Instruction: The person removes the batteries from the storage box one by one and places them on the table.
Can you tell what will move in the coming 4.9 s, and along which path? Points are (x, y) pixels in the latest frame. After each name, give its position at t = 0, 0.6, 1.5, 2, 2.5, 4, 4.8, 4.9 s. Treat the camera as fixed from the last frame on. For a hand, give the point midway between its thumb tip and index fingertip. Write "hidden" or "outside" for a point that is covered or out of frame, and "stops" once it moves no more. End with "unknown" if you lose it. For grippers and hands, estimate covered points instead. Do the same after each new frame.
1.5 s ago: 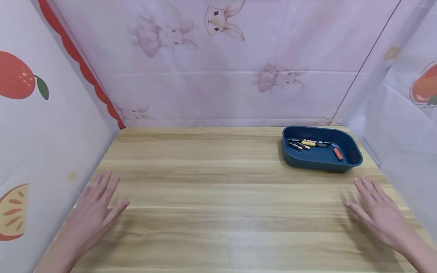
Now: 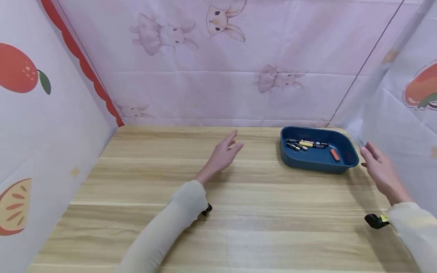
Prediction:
dark blue storage box: (319, 149) (319, 149) (317, 149) (310, 152) (297, 156) (261, 172) (238, 184) (236, 186)
left hand: (236, 134) (268, 135) (282, 140) (273, 141) (260, 144) (221, 164) (197, 180) (194, 182)
right hand: (361, 144) (356, 146) (351, 148) (344, 152) (332, 156) (296, 172) (274, 182) (271, 184)

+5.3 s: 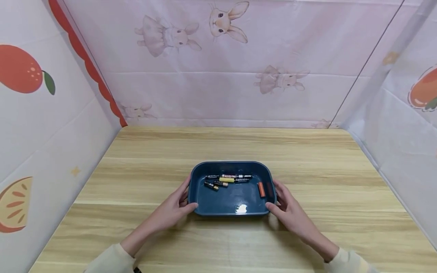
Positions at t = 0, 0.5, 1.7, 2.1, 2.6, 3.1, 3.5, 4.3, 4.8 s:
dark blue storage box: (232, 189) (226, 196) (216, 209) stops
black and gold battery: (212, 186) (212, 186) (212, 186) (212, 186) (212, 186) (212, 186) (193, 204) (193, 203) (189, 209)
left hand: (192, 187) (186, 196) (175, 211) stops
right hand: (265, 190) (259, 199) (253, 214) (254, 194) (223, 191) (200, 198) (192, 204) (189, 206) (188, 214)

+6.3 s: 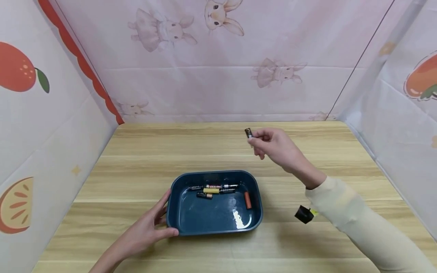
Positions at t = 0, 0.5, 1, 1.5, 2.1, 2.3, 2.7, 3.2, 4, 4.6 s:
black and gold battery: (250, 136) (265, 150) (258, 164) (255, 166) stops
right hand: (246, 143) (260, 154) (254, 167) (251, 170) (251, 170) (250, 170) (253, 160) (233, 169) (201, 192) (201, 198)

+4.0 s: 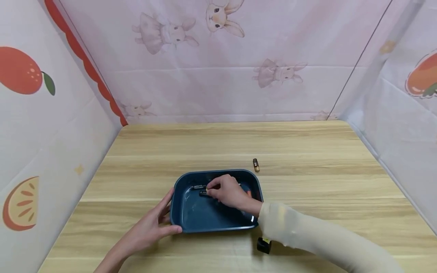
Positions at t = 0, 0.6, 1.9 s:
black and gold battery: (206, 193) (206, 196) (216, 172)
right hand: (204, 191) (204, 196) (215, 178)

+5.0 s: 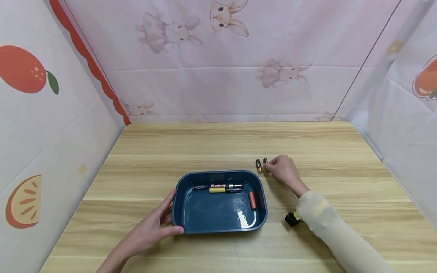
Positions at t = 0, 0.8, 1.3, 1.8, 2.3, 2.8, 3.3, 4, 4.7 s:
yellow battery: (217, 190) (217, 190) (217, 190) (217, 190) (215, 191) (217, 196) (217, 195) (226, 176) (246, 150)
right hand: (263, 168) (259, 151) (232, 163) (214, 183) (212, 190) (215, 194) (216, 196) (222, 177) (241, 150)

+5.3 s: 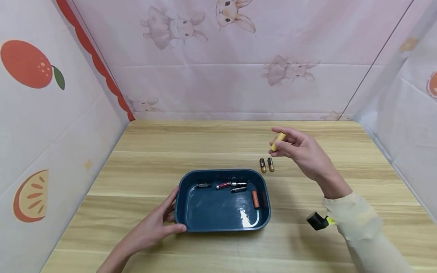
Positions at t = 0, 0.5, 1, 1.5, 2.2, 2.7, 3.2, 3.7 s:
yellow battery: (278, 142) (285, 149) (283, 155) (281, 162) (278, 164) (278, 165) (277, 164) hidden
right hand: (270, 137) (278, 148) (277, 157) (275, 164) (274, 167) (275, 166) (276, 155) (251, 150)

